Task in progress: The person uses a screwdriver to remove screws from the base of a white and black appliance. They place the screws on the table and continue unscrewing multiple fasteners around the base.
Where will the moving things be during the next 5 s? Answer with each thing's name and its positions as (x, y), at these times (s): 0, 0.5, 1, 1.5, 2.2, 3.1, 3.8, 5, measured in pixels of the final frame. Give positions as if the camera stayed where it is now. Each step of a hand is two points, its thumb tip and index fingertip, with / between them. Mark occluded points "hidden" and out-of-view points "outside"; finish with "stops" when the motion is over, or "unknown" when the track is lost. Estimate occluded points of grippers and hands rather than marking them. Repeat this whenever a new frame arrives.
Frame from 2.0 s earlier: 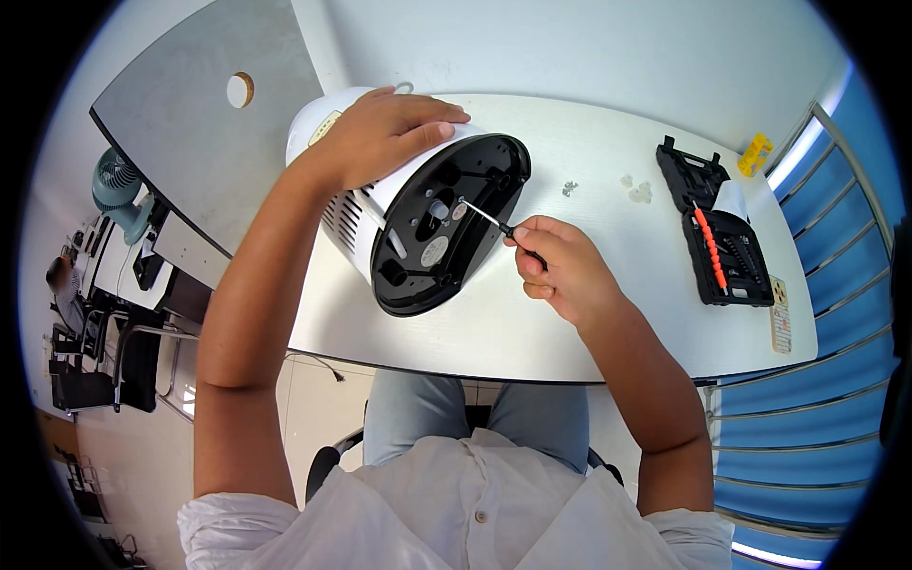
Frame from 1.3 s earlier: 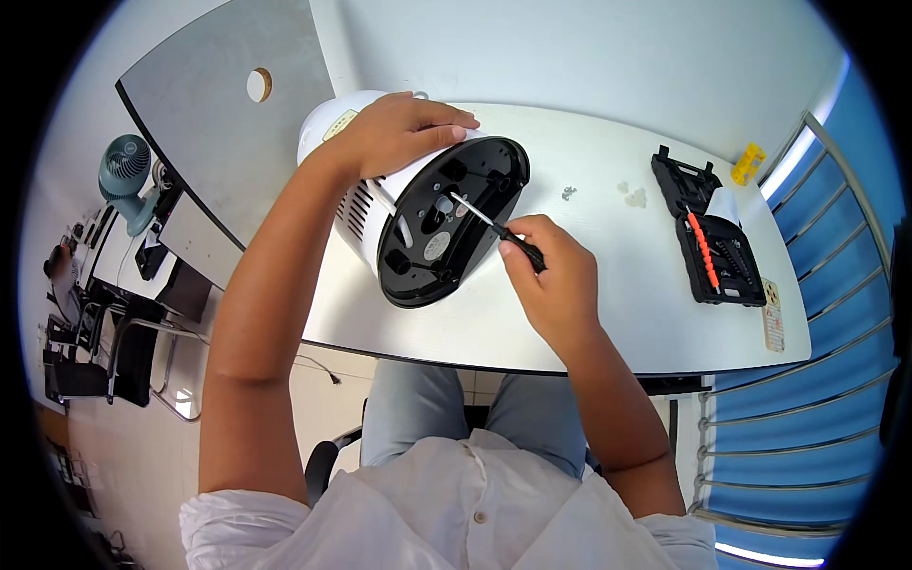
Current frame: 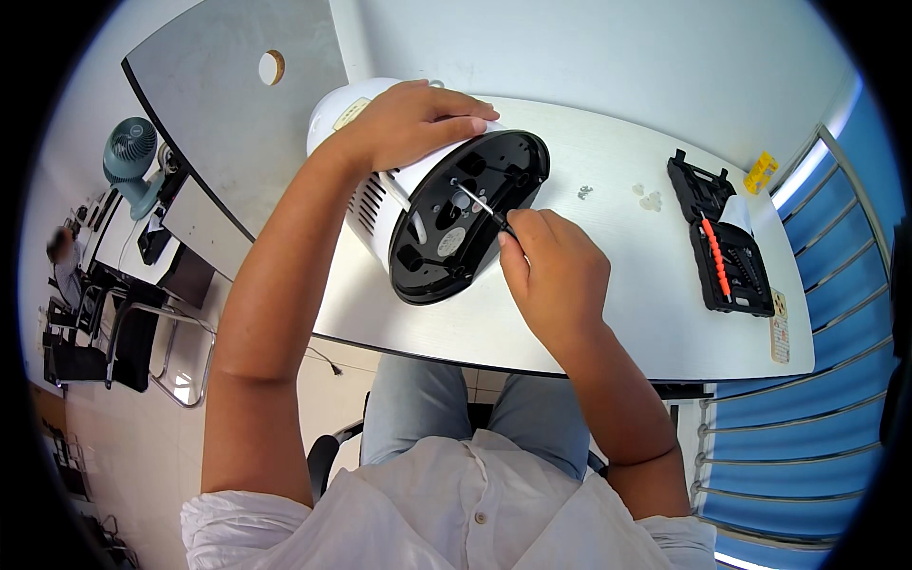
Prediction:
white and black appliance: (425, 192) (423, 192) (416, 197) (422, 194) (414, 197) (410, 195) (408, 195) (396, 218)
black-handled screwdriver: (504, 225) (506, 212) (509, 260) (500, 249) (480, 258) (473, 253) (471, 254) (583, 297)
left hand: (482, 123)/(487, 116) (486, 124)/(488, 118) (477, 125)/(478, 115) (472, 124)/(478, 115) (463, 131)/(471, 118) (465, 132)/(471, 119) (466, 135)/(474, 118) (633, 423)/(668, 387)
right hand: (509, 238)/(516, 228) (507, 222)/(519, 223) (510, 269)/(513, 263) (499, 257)/(507, 251) (479, 270)/(489, 260) (474, 263)/(486, 257) (472, 263)/(485, 264) (584, 313)/(579, 300)

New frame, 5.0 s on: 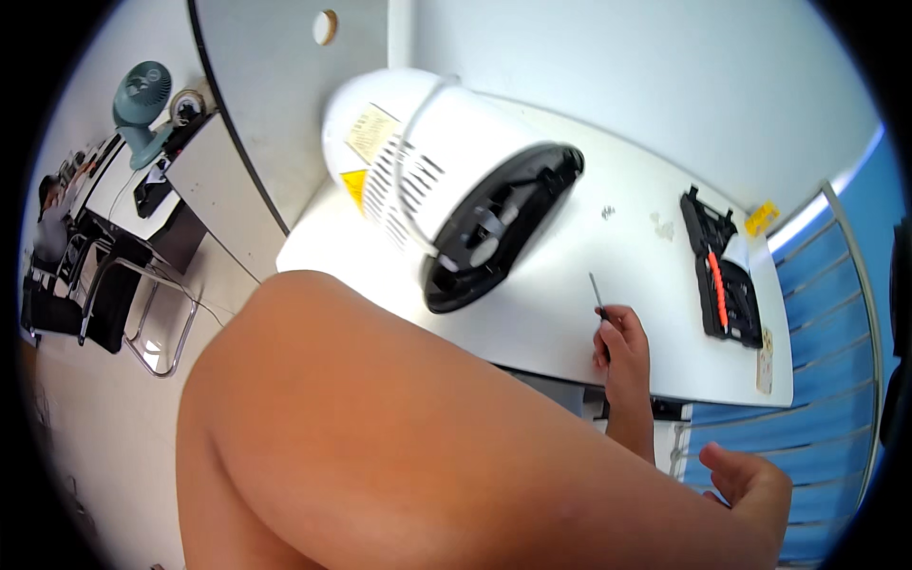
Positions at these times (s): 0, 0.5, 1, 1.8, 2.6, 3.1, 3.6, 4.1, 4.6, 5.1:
white and black appliance: (445, 185) (445, 185) (463, 222) (480, 196) (457, 176) stops
black-handled screwdriver: (601, 309) (583, 320) (614, 278) (649, 225) (622, 208) (621, 209) (627, 206) (627, 210) (635, 205) (598, 210)
left hand: (664, 424)/(695, 393) (503, 255)/(512, 159) (480, 196)/(493, 137) (540, 150)/(567, 139) (511, 119)/(507, 94) (485, 113)/(482, 74) (593, 503)/(695, 340) (575, 537)/(679, 436) outside unknown
right hand: (602, 324)/(597, 311) (583, 334)/(583, 320) (470, 436)/(440, 410) (648, 237)/(645, 232) (617, 211)/(617, 213) (614, 210)/(615, 213) (621, 209)/(621, 211) (620, 212)/(621, 214) (627, 210)/(627, 211) (597, 216)/(597, 214)

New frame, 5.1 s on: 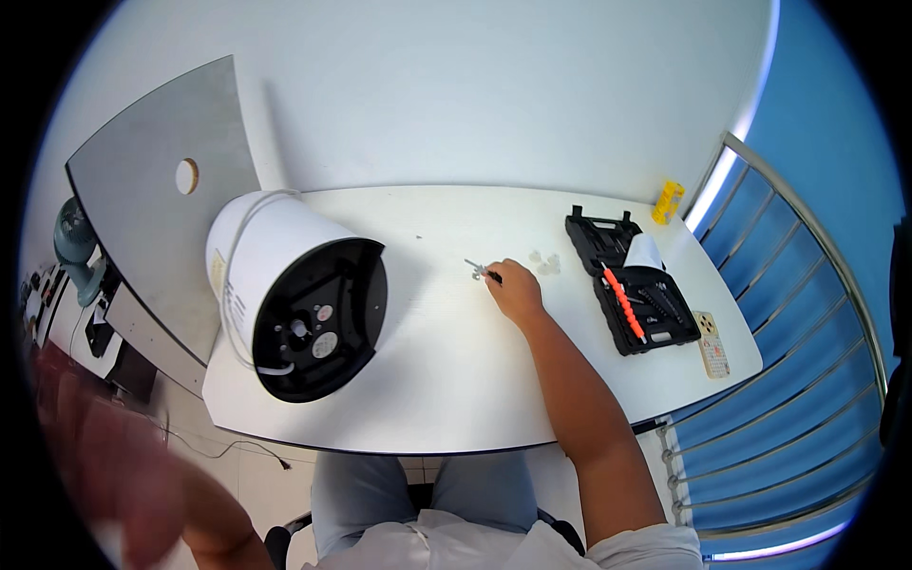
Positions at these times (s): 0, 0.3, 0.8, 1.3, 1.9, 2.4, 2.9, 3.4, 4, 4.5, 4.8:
white and black appliance: (296, 295) (296, 295) (321, 296) (316, 295) (330, 292) (325, 295) (318, 295) (323, 294) (329, 284) stops
black-handled screwdriver: (487, 272) (489, 275) (486, 279) (507, 269) (492, 277) (491, 277) (493, 270) (407, 265) (385, 273) (384, 274) (389, 268)
right hand: (487, 279)/(488, 276) (493, 282)/(490, 276) (491, 284)/(494, 281) (507, 278)/(506, 279) (496, 285)/(501, 284) (497, 284)/(502, 283) (493, 277)/(497, 278) (392, 264)/(384, 259) (389, 254)/(368, 251) (385, 255)/(375, 251) (384, 251)/(379, 251)

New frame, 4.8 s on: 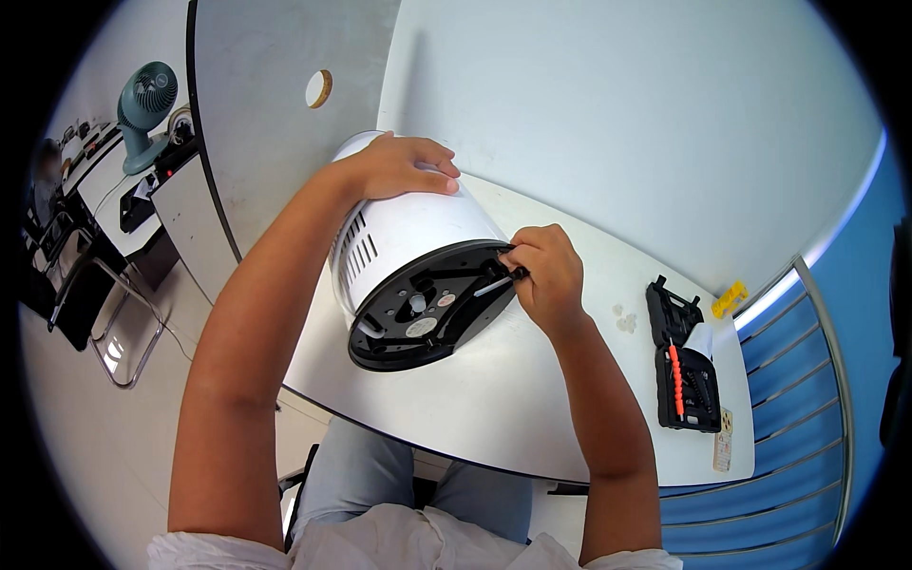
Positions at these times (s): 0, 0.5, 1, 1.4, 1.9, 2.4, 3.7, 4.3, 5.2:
black-handled screwdriver: (512, 276) (521, 259) (526, 257) (525, 256) (521, 256) (521, 259) (523, 296) (529, 292) (535, 291)
left hand: (453, 190)/(451, 176) (455, 190)/(451, 175) (451, 186)/(449, 175) (453, 184)/(446, 175) (451, 184)/(443, 174) (454, 183)/(445, 174) (497, 218)/(477, 220) (505, 221)/(479, 224) (507, 224)/(487, 221)
right hand: (509, 257)/(512, 258) (518, 255)/(518, 243) (502, 251)/(522, 243) (504, 254)/(520, 243) (506, 253)/(520, 242) (509, 258)/(521, 241) (526, 315)/(533, 309) (529, 307)/(540, 313) (528, 302)/(546, 306)

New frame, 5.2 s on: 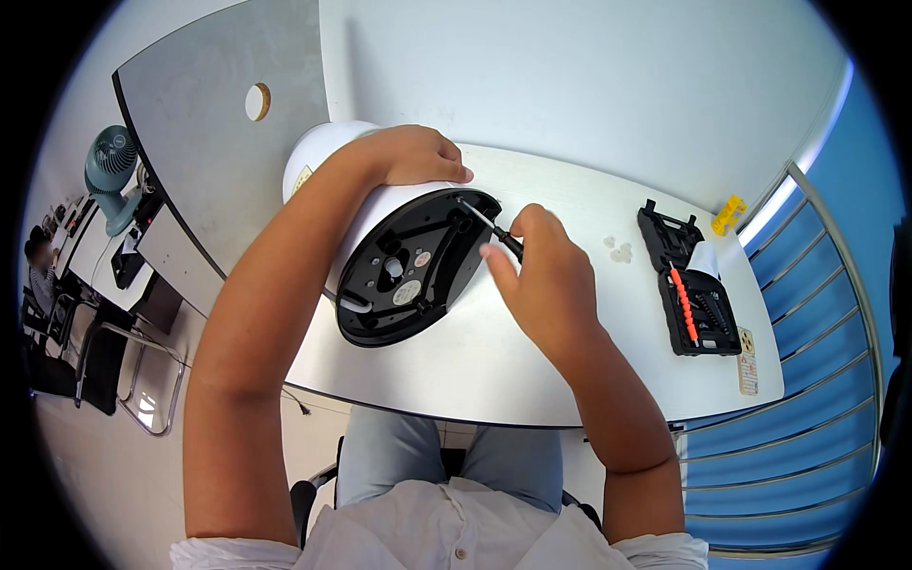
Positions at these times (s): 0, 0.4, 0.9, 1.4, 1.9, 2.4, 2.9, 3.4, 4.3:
black-handled screwdriver: (503, 237) (508, 225) (504, 229) (506, 212) (509, 206) (505, 207) (508, 203) (514, 208) (510, 201)
right hand: (499, 249)/(518, 249) (512, 241)/(528, 239) (505, 246)/(524, 245) (506, 232)/(525, 222) (516, 217)/(528, 227) (502, 216)/(523, 221) (539, 214)/(538, 215) (516, 218)/(533, 215) (531, 210)/(539, 220)

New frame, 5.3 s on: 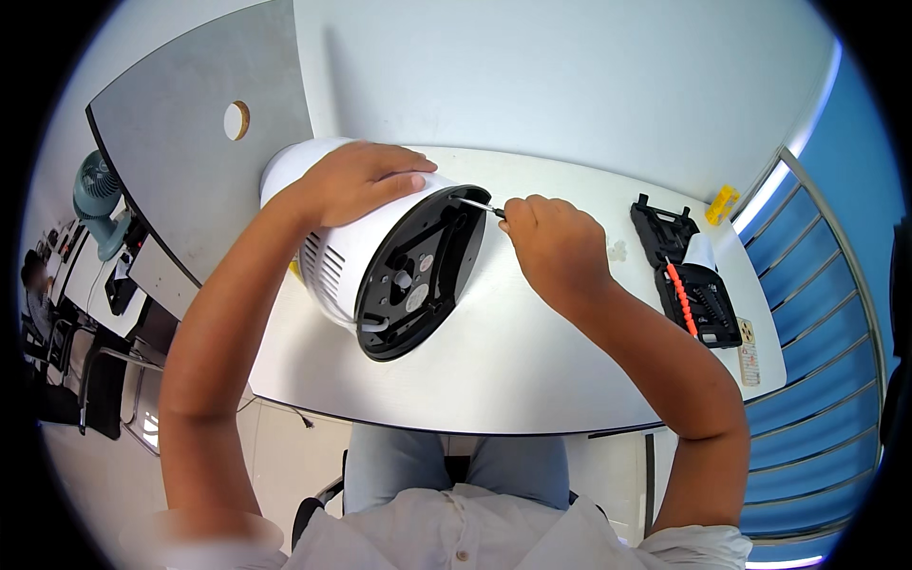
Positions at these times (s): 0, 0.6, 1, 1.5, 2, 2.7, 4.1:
black-handled screwdriver: (499, 212) (502, 206) (502, 206) (501, 210) (497, 209) (503, 208) (555, 242)
right hand: (526, 227)/(525, 229) (504, 215)/(523, 215) (512, 211)/(528, 226) (513, 215)/(523, 218) (499, 219)/(517, 226) (508, 215)/(528, 227) (554, 250)/(555, 250)

